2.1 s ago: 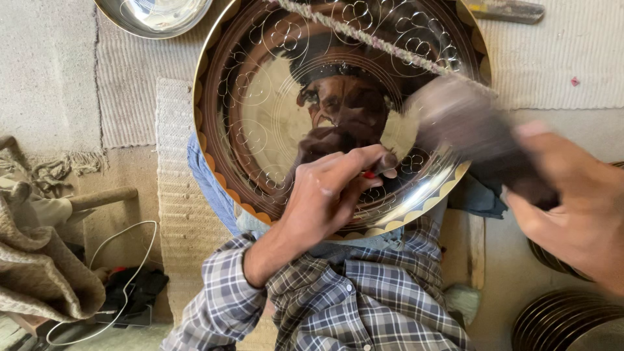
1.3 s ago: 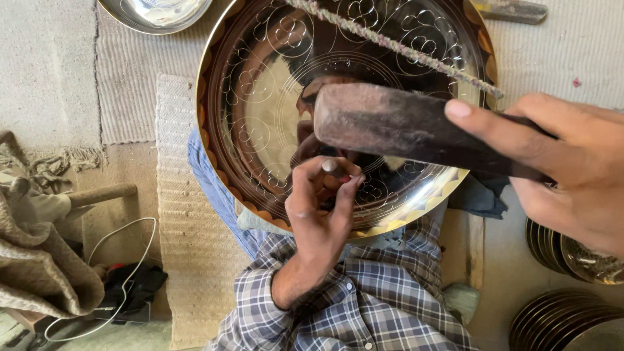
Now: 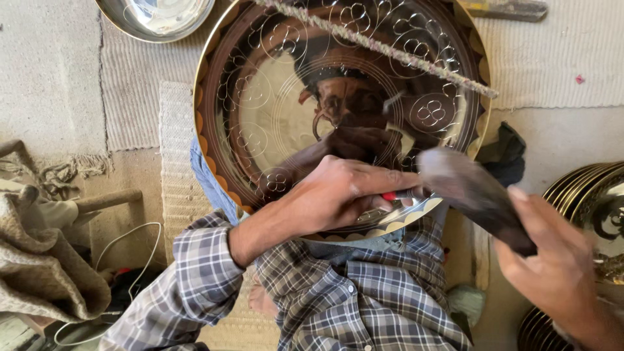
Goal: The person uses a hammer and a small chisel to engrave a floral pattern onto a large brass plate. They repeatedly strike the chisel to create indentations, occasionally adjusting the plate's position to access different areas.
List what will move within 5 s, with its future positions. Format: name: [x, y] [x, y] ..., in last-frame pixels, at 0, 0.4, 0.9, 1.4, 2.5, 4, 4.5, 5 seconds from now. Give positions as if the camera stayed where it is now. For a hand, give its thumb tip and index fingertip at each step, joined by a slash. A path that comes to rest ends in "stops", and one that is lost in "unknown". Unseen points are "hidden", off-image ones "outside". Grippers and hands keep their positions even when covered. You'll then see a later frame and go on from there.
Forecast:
dark wooden mallet: [478, 198] [466, 236] [479, 238] [482, 200] [509, 150] [500, 210] [478, 198] [534, 111]
small chisel with red band: [400, 194] [407, 220] [414, 218] [344, 169] [390, 179] [418, 204] [404, 192] [352, 175]
left hand: [385, 199]/[420, 180] [382, 215]/[433, 218] [381, 206]/[441, 213] [359, 184]/[346, 153] [379, 196]/[394, 162] [373, 207]/[428, 191] [375, 202]/[416, 176] [371, 187]/[352, 162]
right hand: [496, 231]/[508, 191] [468, 246]/[494, 232] [484, 254]/[550, 259] [484, 224]/[513, 195] [524, 210]/[508, 145] [504, 242]/[522, 213] [504, 234]/[508, 194] [523, 175]/[528, 124]

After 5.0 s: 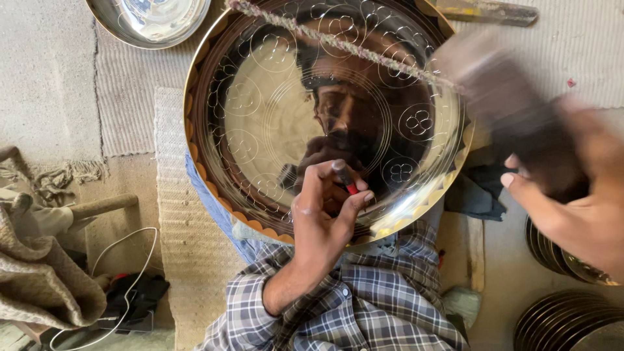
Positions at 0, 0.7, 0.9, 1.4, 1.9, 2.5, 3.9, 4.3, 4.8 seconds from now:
large engraved brass plate: [331, 107] [331, 107] [331, 107] [331, 107] [331, 107] [331, 107] [344, 103] [352, 103] [350, 110]
dark wooden mallet: [517, 117] [512, 183] [539, 215] [567, 278] [496, 226] [443, 243] [440, 250] stops
small chisel with red band: [345, 178] [404, 192] [416, 208] [420, 223] [405, 175] [199, 53] outside [238, 13] [233, 23]
braided rope: [353, 49] [353, 49] [353, 49] [353, 49] [353, 49] [353, 49] [407, 49] [372, 54] [367, 60]
left hand: [364, 190]/[345, 166] [390, 211]/[412, 173] [387, 215]/[429, 194] [394, 227]/[440, 217] [394, 185]/[429, 160] [218, 25]/outside outside [262, 14]/outside [253, 27]/[250, 7]
right hand: [514, 177]/[517, 127] [517, 232]/[526, 170] [502, 250]/[528, 207] [514, 261]/[541, 262] [477, 249]/[508, 228] [465, 235]/[443, 207] [502, 87]/[508, 79] [485, 111]/[487, 91] [488, 107]/[491, 92]

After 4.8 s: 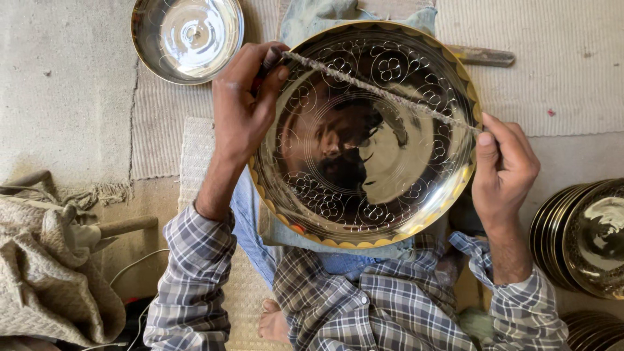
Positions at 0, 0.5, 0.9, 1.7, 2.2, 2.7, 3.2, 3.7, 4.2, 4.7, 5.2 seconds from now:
dark wooden mallet: [448, 265] [448, 265] [448, 265] [483, 261] [511, 249] [498, 252] [536, 303] [437, 257] [445, 216] [430, 190] [436, 156]
small chisel with red band: [267, 64] [262, 79] [257, 82] [355, 199] [372, 214] [383, 223] [386, 237] [383, 232] [370, 211] [346, 200] [323, 199]
left hand: [283, 67]/[282, 52] [286, 76]/[274, 76] [285, 77]/[253, 54] [360, 215]/[366, 189] [371, 230]/[393, 198] [368, 236]/[403, 213] [364, 239]/[409, 230] [369, 240]/[407, 224] [347, 223]/[379, 193] [341, 215]/[351, 180] [342, 208]/[322, 192]
right hand: [483, 132]/[484, 121] [493, 125]/[494, 129] [495, 134]/[502, 121] [456, 263]/[466, 243] [437, 266]/[446, 261] [445, 303]/[463, 275] [458, 308]/[476, 287] [436, 293]/[457, 265] [460, 270]/[472, 221] [473, 243]/[450, 192] [479, 217]/[468, 152]

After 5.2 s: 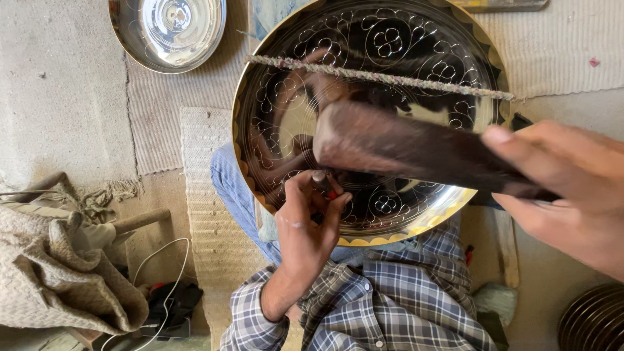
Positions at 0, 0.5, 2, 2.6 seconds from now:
dark wooden mallet: [429, 152] [420, 167] [565, 292] [473, 200]
small chisel with red band: [325, 185] [335, 192] [403, 227] [389, 195]
left hand: [345, 193]/[323, 178] [348, 197]/[329, 184] [383, 229]/[426, 225] [351, 205]/[395, 180]
right hand: [496, 198]/[481, 128] [490, 193]/[436, 148] [484, 267]/[514, 263] [483, 242]/[513, 193]

